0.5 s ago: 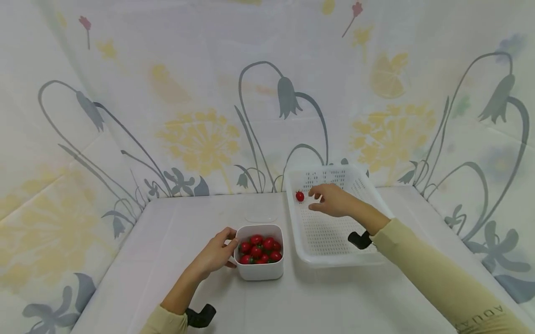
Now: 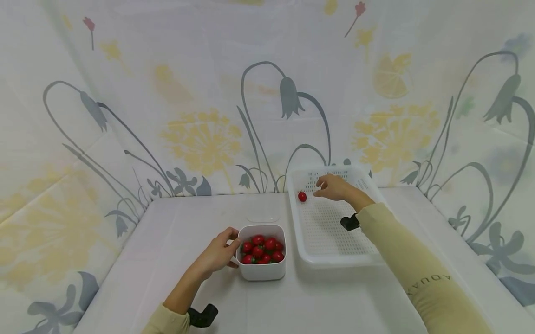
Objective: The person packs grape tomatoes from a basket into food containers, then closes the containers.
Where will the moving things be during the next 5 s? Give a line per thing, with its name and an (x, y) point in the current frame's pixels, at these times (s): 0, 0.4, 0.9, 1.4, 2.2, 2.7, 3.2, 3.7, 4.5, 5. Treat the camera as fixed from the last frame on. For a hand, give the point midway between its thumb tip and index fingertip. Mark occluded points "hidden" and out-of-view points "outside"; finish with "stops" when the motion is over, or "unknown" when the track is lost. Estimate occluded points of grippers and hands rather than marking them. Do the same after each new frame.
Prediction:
red grape tomato: (303, 197) (303, 197) (303, 197) (300, 196) (299, 195) (302, 202) (302, 205) (302, 206) (301, 210) (292, 219)
right hand: (318, 190) (314, 192) (306, 197) (304, 197) (302, 196) (303, 203) (304, 206) (304, 208) (303, 213) (295, 221)

